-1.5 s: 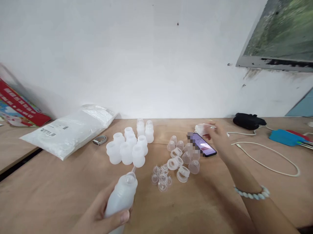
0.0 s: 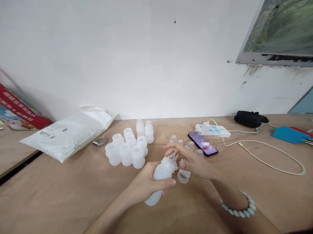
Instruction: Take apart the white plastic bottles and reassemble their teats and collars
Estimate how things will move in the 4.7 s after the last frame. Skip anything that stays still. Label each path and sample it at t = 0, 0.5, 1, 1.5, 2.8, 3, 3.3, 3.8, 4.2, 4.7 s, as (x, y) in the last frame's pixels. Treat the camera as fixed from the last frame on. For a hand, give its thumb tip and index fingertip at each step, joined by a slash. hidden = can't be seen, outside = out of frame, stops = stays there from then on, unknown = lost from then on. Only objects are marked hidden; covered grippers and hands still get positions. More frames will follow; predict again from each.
white plastic bottle: (159, 182) (162, 177) (141, 138) (138, 126) (142, 135) stops
clear teat with collar: (170, 161) (173, 165) (185, 150) (181, 151) (171, 157) (168, 157) (167, 154) (163, 160) (164, 163) (166, 160)
left hand: (176, 181)/(169, 177) (175, 184)/(168, 179) (142, 125)/(149, 128) (143, 124)/(138, 120) (175, 165)/(171, 154) (171, 163)/(166, 152) (165, 156)/(164, 158) (166, 159)/(170, 157) (168, 162)/(170, 161) (170, 162)/(174, 159)
right hand: (172, 168)/(164, 152) (169, 172)/(166, 158) (186, 156)/(183, 144) (182, 157)/(180, 146) (170, 163)/(176, 154) (169, 162)/(172, 154) (169, 157)/(169, 152) (168, 158)/(166, 159) (169, 159)/(169, 165) (170, 157)/(172, 162)

